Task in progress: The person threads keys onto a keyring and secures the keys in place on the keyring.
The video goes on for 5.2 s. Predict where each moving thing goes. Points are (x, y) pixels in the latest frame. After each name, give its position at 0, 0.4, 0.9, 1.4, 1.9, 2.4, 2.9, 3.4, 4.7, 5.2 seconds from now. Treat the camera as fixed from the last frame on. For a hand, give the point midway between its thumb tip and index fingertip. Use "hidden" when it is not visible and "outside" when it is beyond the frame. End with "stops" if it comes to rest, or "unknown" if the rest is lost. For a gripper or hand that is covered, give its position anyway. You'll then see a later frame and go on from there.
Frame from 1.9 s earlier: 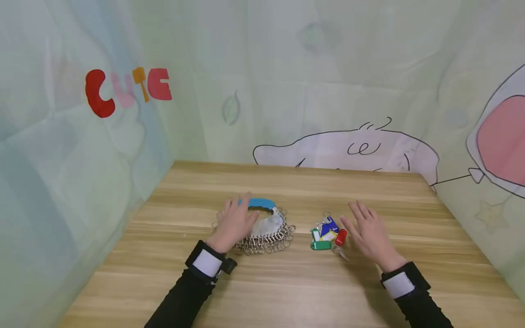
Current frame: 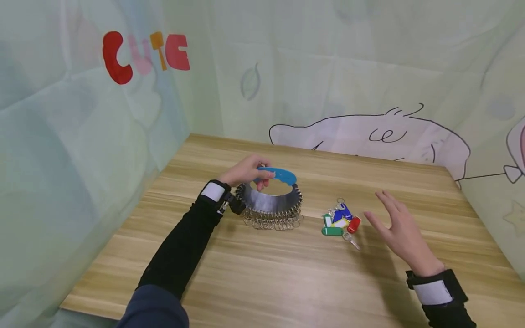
metal key organizer ring with blue handle: (270, 199) (274, 190) (278, 184) (278, 184) (280, 184) stops
left hand: (262, 177) (264, 168) (268, 158) (267, 159) (270, 157) stops
right hand: (359, 203) (358, 203) (361, 203) (362, 201) (360, 199) (315, 181) (303, 187) (309, 185) (309, 190) (304, 189)

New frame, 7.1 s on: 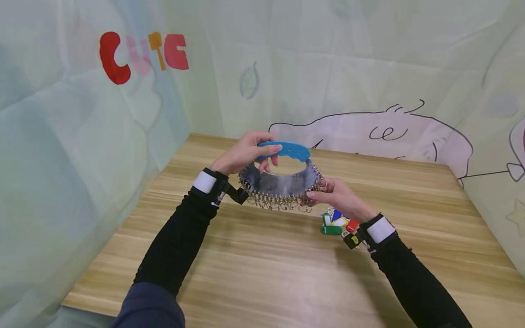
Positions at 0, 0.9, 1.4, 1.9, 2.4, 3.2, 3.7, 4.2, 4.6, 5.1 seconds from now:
metal key organizer ring with blue handle: (280, 179) (281, 177) (279, 177) (281, 181) (289, 188) (283, 194) (274, 201) stops
key with yellow tag: (340, 222) (340, 222) (340, 222) (340, 222) (340, 219) (342, 220) (345, 216) (350, 209) (346, 213) (329, 209)
left hand: (270, 152) (270, 151) (269, 153) (281, 158) (290, 166) (268, 169) (249, 180) (281, 198) (290, 205) (292, 197)
right hand: (297, 194) (300, 190) (311, 191) (335, 208) (334, 214) (334, 209) (335, 204) (329, 197) (323, 201) (306, 198)

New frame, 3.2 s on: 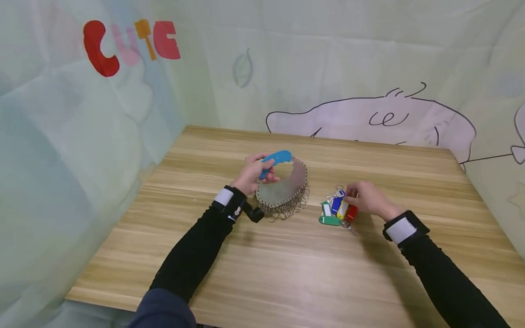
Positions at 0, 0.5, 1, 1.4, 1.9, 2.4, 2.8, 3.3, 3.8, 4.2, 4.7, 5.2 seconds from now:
metal key organizer ring with blue handle: (281, 186) (273, 193) (274, 194) (273, 190) (274, 191) (272, 192) (271, 193) stops
key with yellow tag: (341, 210) (344, 207) (350, 200) (346, 203) (329, 200) (310, 202) (305, 203) (302, 202) (301, 201) stops
left hand: (265, 161) (247, 172) (279, 189) (289, 196) (290, 188) (286, 188) (285, 190) (287, 187) (285, 187) stops
right hand: (334, 199) (334, 194) (329, 188) (323, 192) (304, 190) (286, 192) (284, 193) (284, 189) (283, 190) (282, 191) (284, 191) (286, 189)

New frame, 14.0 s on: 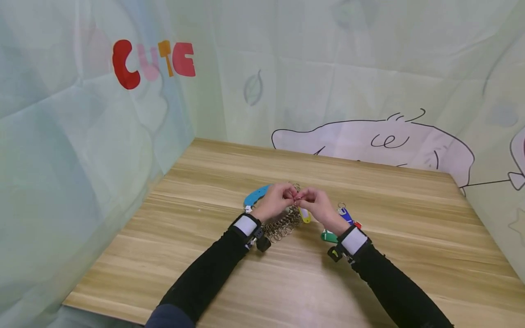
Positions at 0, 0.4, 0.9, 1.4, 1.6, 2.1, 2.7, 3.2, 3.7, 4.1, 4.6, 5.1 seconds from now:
key with yellow tag: (305, 215) (306, 215) (306, 215) (307, 215) (307, 215) (307, 215) (307, 210) (302, 230) stops
key with green tag and white label: (327, 231) (327, 231) (327, 231) (327, 231) (327, 231) (327, 231) (327, 231) (327, 231) (328, 224) (325, 219) stops
left hand: (285, 198) (286, 200) (285, 199) (286, 198) (285, 198) (286, 199) (285, 200) (289, 212) (286, 209) (287, 209) (289, 213) (289, 209)
right hand: (287, 200) (286, 200) (286, 200) (286, 199) (286, 200) (287, 199) (290, 206) (312, 204) (318, 214) (319, 210) (318, 206) (317, 206)

